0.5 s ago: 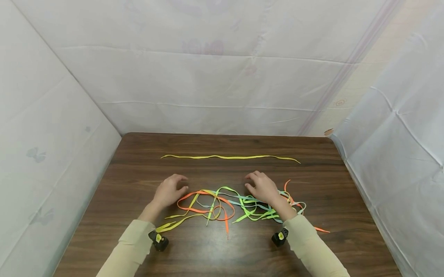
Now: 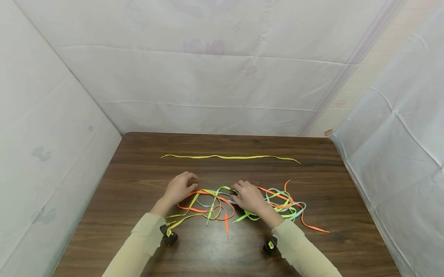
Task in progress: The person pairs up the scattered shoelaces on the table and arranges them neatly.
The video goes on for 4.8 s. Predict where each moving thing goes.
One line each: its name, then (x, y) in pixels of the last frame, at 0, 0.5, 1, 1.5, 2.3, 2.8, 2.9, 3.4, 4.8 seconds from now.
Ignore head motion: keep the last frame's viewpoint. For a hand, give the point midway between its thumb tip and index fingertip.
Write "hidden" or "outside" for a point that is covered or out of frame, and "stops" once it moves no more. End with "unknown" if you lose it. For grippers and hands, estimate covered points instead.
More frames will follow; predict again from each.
yellow shoelace: (196, 196) (196, 196) (208, 192) (209, 193) (212, 190) (212, 191) (212, 191) (215, 190) (216, 186)
left hand: (192, 184) (197, 188) (199, 190) (200, 192) (196, 192) (186, 194) (184, 194) (175, 193) (147, 191)
right hand: (226, 194) (218, 196) (213, 200) (214, 197) (218, 190) (227, 191) (230, 191) (243, 189) (269, 184)

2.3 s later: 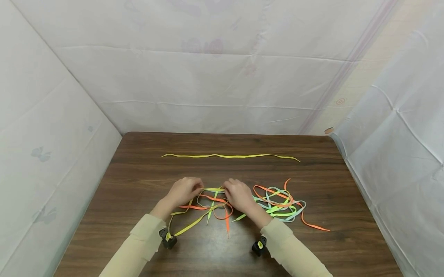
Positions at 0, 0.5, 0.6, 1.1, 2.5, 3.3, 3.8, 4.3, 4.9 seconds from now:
yellow shoelace: (212, 189) (212, 191) (212, 190) (215, 189) (215, 185) (220, 181) (224, 178) (226, 170) (226, 164)
left hand: (196, 191) (186, 194) (183, 193) (175, 193) (147, 190) (138, 183) (138, 177) (141, 170) (145, 164)
right hand: (218, 190) (227, 190) (229, 190) (242, 188) (269, 182) (288, 181) (296, 179) (297, 171) (295, 161)

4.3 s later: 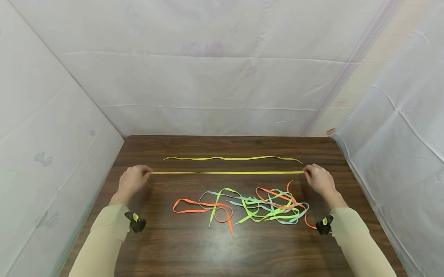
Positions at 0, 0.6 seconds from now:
right hand: (300, 173) (298, 163)

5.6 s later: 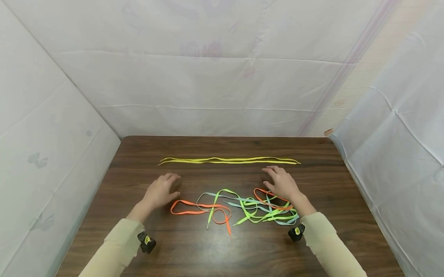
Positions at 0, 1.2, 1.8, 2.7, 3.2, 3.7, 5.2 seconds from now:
orange shoelace: (201, 205) (201, 205) (201, 202) (207, 195) (209, 194) (211, 192) (220, 184)
left hand: (174, 187) (175, 204) (176, 199) (172, 197) (169, 197) (164, 198) (144, 190)
right hand: (258, 177) (223, 202) (220, 210) (229, 196) (236, 193) (247, 189) (283, 181)

